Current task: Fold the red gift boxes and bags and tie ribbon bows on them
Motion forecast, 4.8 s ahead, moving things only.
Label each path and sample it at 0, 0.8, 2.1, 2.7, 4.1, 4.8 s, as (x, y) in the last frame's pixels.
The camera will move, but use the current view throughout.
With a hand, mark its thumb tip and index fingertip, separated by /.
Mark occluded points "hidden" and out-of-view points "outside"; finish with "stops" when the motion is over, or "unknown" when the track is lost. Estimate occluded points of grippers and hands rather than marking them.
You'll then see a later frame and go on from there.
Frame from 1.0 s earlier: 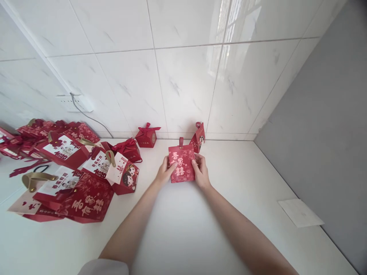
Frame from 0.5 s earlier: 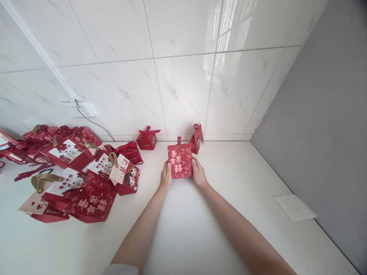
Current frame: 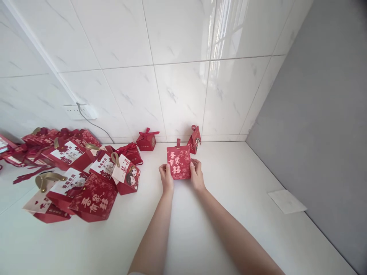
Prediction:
left hand: (168, 164)/(170, 162) (175, 161)/(175, 160) (176, 164)/(178, 158) (176, 164)/(177, 157) (174, 161)/(177, 159) (174, 163)/(179, 162)
right hand: (193, 163)/(190, 160) (194, 163)/(190, 167) (185, 168)/(186, 158) (187, 166)/(185, 158) (195, 162)/(193, 155) (193, 161)/(197, 149)

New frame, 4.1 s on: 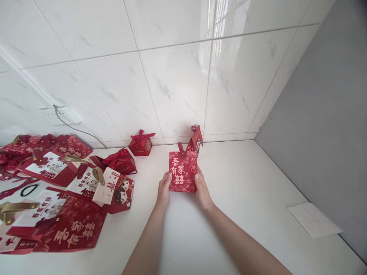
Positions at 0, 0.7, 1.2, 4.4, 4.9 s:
red floral triangular gift bag with loop handle: (183, 171) (183, 183) (182, 182) (185, 169) (186, 170)
left hand: (171, 173)/(175, 169) (171, 177)/(178, 173) (171, 176)/(177, 173) (175, 174)/(177, 178) (175, 174)/(177, 179)
right hand: (197, 175)/(194, 163) (195, 177)/(199, 162) (189, 170)/(184, 168) unknown

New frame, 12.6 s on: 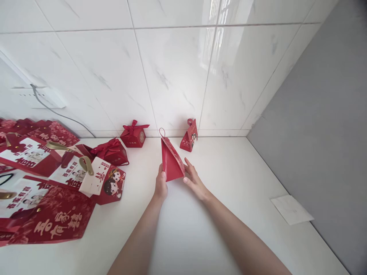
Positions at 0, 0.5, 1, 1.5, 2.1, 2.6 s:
red floral triangular gift bag with loop handle: (171, 161) (178, 163) (178, 163) (178, 162) (178, 162) (161, 156)
left hand: (162, 170)/(169, 161) (170, 171)/(170, 159) (170, 171)/(170, 160) (170, 170)/(171, 160) (170, 170)/(170, 160) (147, 167)/(166, 162)

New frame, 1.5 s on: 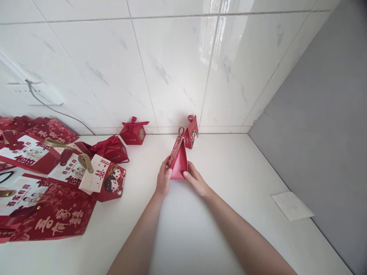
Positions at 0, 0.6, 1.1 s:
red floral triangular gift bag with loop handle: (178, 160) (178, 160) (161, 153)
left hand: (170, 168)/(170, 157) (170, 168)/(170, 157) (146, 165)/(166, 159)

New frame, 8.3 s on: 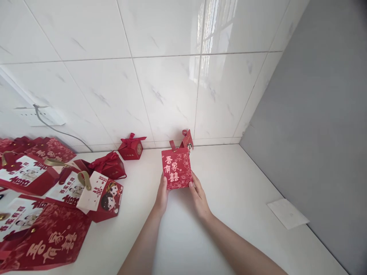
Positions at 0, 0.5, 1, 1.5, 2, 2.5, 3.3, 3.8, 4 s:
red floral triangular gift bag with loop handle: (177, 168) (182, 189) (180, 197) (180, 200) (177, 208) (175, 205) (186, 178) (194, 166) (206, 161)
red faceted gift box with ribbon bow: (111, 166) (111, 166) (111, 166) (111, 166) (111, 166) (111, 166) (108, 164) (125, 165) (150, 173)
left hand: (165, 177)/(170, 170) (159, 182)/(162, 169) (177, 186)/(177, 183) (178, 187)/(175, 190) (176, 195)/(172, 203) (169, 191)/(172, 196) (124, 162)/(103, 158) (136, 163)/(105, 159) (158, 176)/(133, 159)
right hand: (191, 183)/(190, 170) (193, 184)/(199, 171) (191, 185)/(191, 175) (187, 185)/(184, 187) (184, 190)/(184, 198) (184, 193)/(175, 195) (201, 173)/(200, 177) (200, 169)/(200, 173) (208, 168)/(207, 164)

